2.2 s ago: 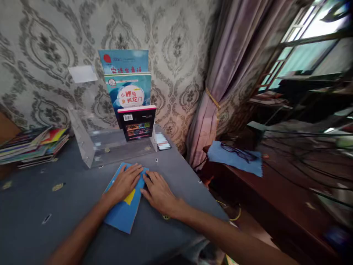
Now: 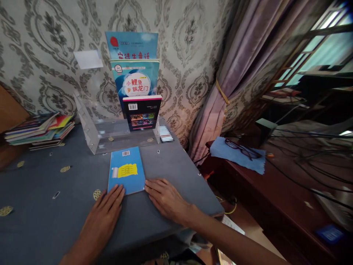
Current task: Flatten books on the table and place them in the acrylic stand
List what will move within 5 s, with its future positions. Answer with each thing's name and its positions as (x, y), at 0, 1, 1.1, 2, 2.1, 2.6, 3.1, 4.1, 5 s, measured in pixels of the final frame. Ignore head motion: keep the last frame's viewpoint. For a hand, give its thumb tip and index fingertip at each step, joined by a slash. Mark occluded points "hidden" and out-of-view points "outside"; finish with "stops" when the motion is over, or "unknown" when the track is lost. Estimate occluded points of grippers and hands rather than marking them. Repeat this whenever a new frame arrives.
blue book with yellow heart: (126, 171) (138, 225) (136, 225) (135, 177) (135, 178) (135, 178) (135, 177) (133, 175) (132, 178)
right hand: (149, 196)/(141, 189) (167, 248)/(153, 241) (165, 232)/(151, 222) (144, 156)/(143, 152) (138, 160)/(134, 156) (134, 165)/(130, 158) (145, 154)/(139, 152) (142, 161)/(137, 156) (135, 182)/(136, 168)

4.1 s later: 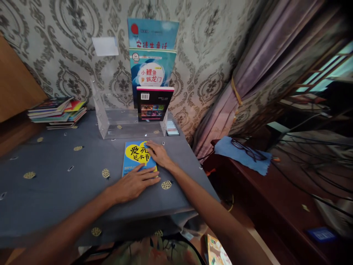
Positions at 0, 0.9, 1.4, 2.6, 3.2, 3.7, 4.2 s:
blue book with yellow heart: (139, 160) (138, 163) (138, 162) (144, 140) (153, 99) (155, 90) (155, 95)
left hand: (147, 183)/(162, 181) (130, 157)/(129, 148) (130, 152)/(130, 151) (132, 145)/(130, 139) (140, 108)/(137, 100) (140, 99)/(137, 90) (140, 102)/(138, 96)
right hand: (148, 149)/(144, 144) (140, 166)/(142, 155) (141, 165)/(144, 153) (157, 144)/(157, 140) (165, 104)/(165, 101) (168, 94)/(168, 87) (167, 98)/(166, 94)

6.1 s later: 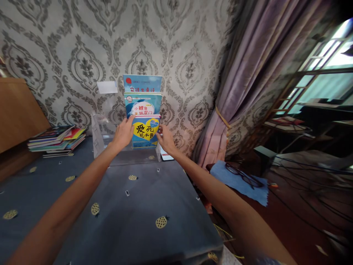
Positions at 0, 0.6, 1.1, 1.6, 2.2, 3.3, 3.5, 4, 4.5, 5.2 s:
left hand: (132, 126)/(135, 115) (132, 139)/(131, 134) (132, 140)/(133, 135) (132, 139)/(134, 136) (126, 149)/(133, 144) (128, 178)/(135, 176) (129, 178)/(135, 176) (125, 138)/(127, 131) (133, 134)/(136, 128) (132, 135)/(136, 129)
right hand: (157, 133)/(156, 127) (156, 136)/(158, 126) (157, 139)/(157, 125) (157, 140)/(158, 127) (153, 156)/(152, 149) (138, 175)/(137, 181) (138, 177)/(135, 181) (159, 142)/(162, 134) (155, 134)/(158, 123) (155, 135)/(158, 124)

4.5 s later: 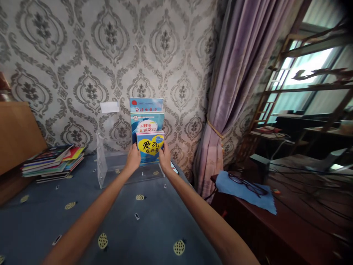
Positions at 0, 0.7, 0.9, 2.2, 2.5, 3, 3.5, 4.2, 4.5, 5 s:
black book with colorful pictures and blue trim: (50, 154) (50, 154) (50, 154) (50, 154) (50, 154) (52, 153) (50, 157) (54, 178) (60, 196) (62, 200)
left hand: (138, 151)/(140, 144) (137, 151)/(140, 145) (138, 150)/(140, 146) (105, 186)/(113, 180) (70, 173)/(77, 170) (63, 160)/(54, 155) (55, 164)/(54, 156) (56, 192)/(60, 182) (66, 197)/(67, 193) (67, 187)/(67, 182)
right hand: (159, 149)/(160, 139) (159, 150)/(161, 140) (159, 151)/(161, 140) (153, 184)/(148, 184) (152, 184)/(148, 185) (150, 183)/(148, 185) (149, 183)/(147, 185) (149, 185)/(146, 188) stops

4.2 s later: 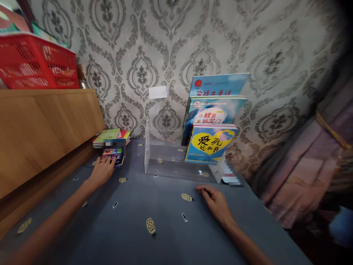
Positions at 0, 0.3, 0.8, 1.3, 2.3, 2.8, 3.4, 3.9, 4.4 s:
black book with colorful pictures and blue trim: (111, 155) (115, 172) (115, 174) (120, 189) (155, 200) (173, 205) stops
thin dark blue booklet: hidden hidden hidden (117, 175) (117, 175) (117, 175) (115, 176) (96, 171) (97, 173)
left hand: (113, 167)/(115, 159) (120, 174)/(120, 170) (119, 164)/(119, 160) (122, 175)/(119, 170) (137, 188)/(132, 188) (148, 191)/(144, 191) (129, 180)/(129, 172) (105, 172)/(108, 168) (152, 190)/(156, 186)
right hand: (201, 190)/(195, 190) (201, 191)/(194, 190) (201, 191)/(194, 190) (201, 191)/(194, 191) (199, 193)/(192, 192) (190, 199)/(184, 195) stops

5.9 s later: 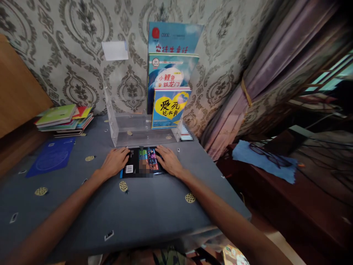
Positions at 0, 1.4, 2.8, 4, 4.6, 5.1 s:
left hand: (128, 155)/(131, 153) (123, 154)/(131, 149) (131, 158)/(133, 152) (166, 170)/(170, 165) (155, 187)/(162, 176) (127, 186)/(135, 175)
right hand: (156, 156)/(153, 150) (134, 166)/(130, 162) (161, 159)/(155, 156) (169, 147)/(163, 145) (161, 161)/(158, 156) (156, 167)/(153, 162)

